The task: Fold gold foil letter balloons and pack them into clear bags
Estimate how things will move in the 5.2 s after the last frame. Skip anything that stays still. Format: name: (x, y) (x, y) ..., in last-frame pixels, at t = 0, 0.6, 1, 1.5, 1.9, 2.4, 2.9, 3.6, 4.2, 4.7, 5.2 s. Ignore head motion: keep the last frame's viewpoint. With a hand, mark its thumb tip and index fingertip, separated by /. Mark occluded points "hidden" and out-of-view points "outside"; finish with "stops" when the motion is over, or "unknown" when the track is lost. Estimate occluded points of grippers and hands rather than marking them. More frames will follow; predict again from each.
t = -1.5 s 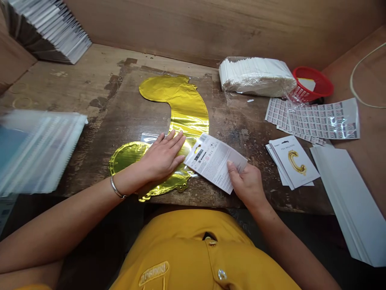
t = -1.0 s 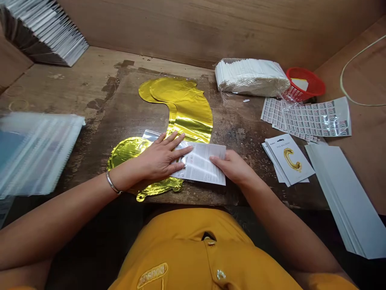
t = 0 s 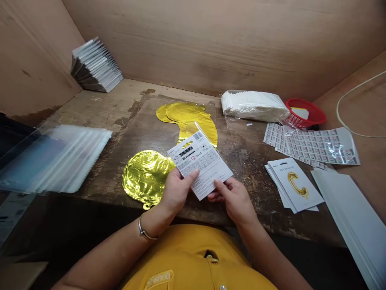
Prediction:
white printed packaging card: (200, 164) (194, 164) (196, 164) (195, 158) (190, 155) (189, 153) (188, 153) (186, 157) (183, 155) (191, 157) (190, 157)
clear plastic bag: (198, 161) (195, 166) (196, 167) (195, 160) (191, 157) (189, 154) (188, 155) (187, 159) (184, 157) (191, 159) (190, 159)
thin white straw: hidden hidden hidden hidden hidden (249, 119) (221, 171) (210, 167) hidden hidden hidden
left hand: (200, 168)/(197, 164) (202, 177)/(202, 172) (200, 177)/(200, 171) (190, 179)/(192, 161) (196, 176)/(195, 161) (198, 170)/(195, 160) (203, 163)/(188, 168) (194, 179)/(201, 151) (193, 178)/(203, 155) (176, 189)/(183, 184) (175, 187)/(184, 184)
right hand: (213, 182)/(213, 186) (215, 180)/(215, 192) (221, 174)/(223, 178) (224, 153)/(223, 159) (240, 108)/(240, 108) (251, 130)/(249, 135) (234, 182)/(229, 181) (210, 169)/(211, 169) (208, 165)/(207, 167) (202, 184)/(199, 185) (183, 193)/(177, 189)

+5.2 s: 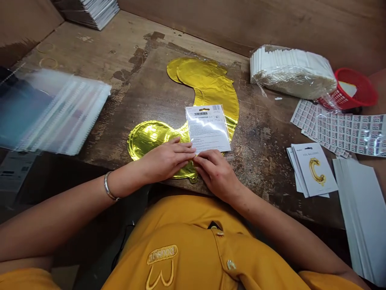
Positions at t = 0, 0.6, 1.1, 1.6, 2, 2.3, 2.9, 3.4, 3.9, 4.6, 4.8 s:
white printed packaging card: (207, 129) (207, 129) (205, 132) (209, 133) (207, 136) (208, 133) (230, 116) outside hidden hidden hidden
clear plastic bag: (207, 131) (207, 131) (206, 135) (209, 136) (207, 136) (208, 133) (230, 116) outside hidden hidden hidden
gold foil letter C balloon: (218, 102) (218, 102) (218, 102) (218, 102) (218, 102) (218, 102) (218, 102) (218, 102) (218, 102) (206, 125) (208, 126)
left hand: (188, 161)/(197, 158) (188, 160)/(197, 157) (196, 158)/(194, 160) (204, 163)/(206, 156) (203, 156)/(201, 159) (186, 142)/(187, 128) (206, 135)/(207, 109) outside unknown
right hand: (197, 167)/(189, 163) (198, 163)/(195, 163) (218, 163)/(218, 167) unknown

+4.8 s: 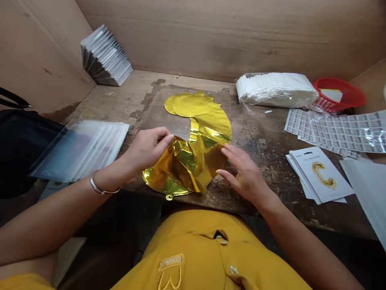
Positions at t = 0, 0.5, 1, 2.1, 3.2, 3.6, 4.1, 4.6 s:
gold foil letter C balloon: (206, 145) (211, 147) (214, 150) (202, 137) (196, 129) (195, 127) (197, 130) (197, 134)
left hand: (174, 138)/(169, 145) (184, 155)/(174, 162) unknown
right hand: (217, 172)/(217, 151) (228, 166)/(225, 156) (225, 184)/(217, 183) (205, 123)/(212, 126) (195, 166)/(195, 145) (194, 167)/(195, 143) (199, 179)/(200, 154) (218, 171)/(224, 148)

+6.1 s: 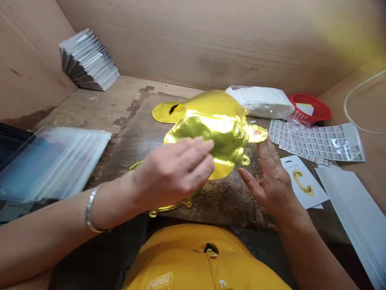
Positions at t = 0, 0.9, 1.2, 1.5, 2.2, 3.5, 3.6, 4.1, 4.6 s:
gold foil letter C balloon: (211, 133) (186, 152) (188, 147) (189, 146) (189, 146) (191, 152) stops
right hand: (241, 168)/(261, 135) (210, 161)/(209, 167) (208, 153)/(212, 160) (209, 153)/(212, 159) (194, 166)/(192, 147) (203, 158)/(207, 165) (202, 159)/(206, 165) (201, 156)/(206, 156) (194, 165)/(192, 153)

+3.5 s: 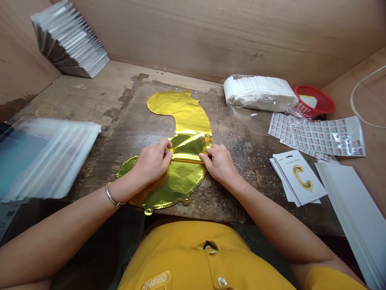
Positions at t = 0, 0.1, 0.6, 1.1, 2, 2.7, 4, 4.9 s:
gold foil letter C balloon: (189, 147) (189, 147) (189, 147) (188, 149) (196, 168) (197, 161) hidden (353, 197)
left hand: (170, 153)/(171, 149) (170, 153)/(172, 152) (174, 161)/(191, 157) (174, 163)/(178, 160) (183, 182)/(194, 173) (185, 165)/(188, 154) (270, 162)/(283, 151) (292, 189)/(302, 168)
right hand: (201, 154)/(205, 161) (201, 154)/(205, 160) (199, 151)/(205, 151) (193, 160)/(190, 148) (211, 180)/(201, 174) (210, 164)/(210, 169) unknown

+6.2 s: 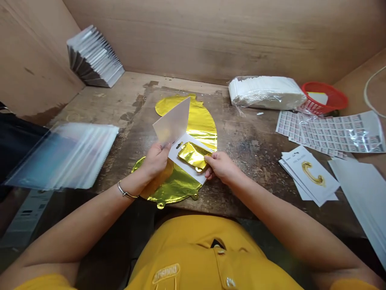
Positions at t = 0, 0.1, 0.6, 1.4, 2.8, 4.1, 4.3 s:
white printed packaging card: (183, 143) (186, 146) (198, 158) (197, 153) (233, 134) (231, 160) (227, 168)
clear plastic bag: hidden hidden hidden hidden (41, 94) (180, 158) (180, 159)
left hand: (175, 140)/(178, 140) (176, 143)/(181, 141) (187, 156)/(191, 147) (183, 147)/(186, 138) (24, 120)/(37, 118) (197, 168)/(200, 150) (196, 167)/(201, 152)
right hand: (202, 157)/(203, 164) (203, 158)/(200, 164) (211, 161)/(213, 163) (208, 164)/(199, 148) (234, 141)/(233, 136) (240, 163)/(236, 164) (235, 169)/(230, 170)

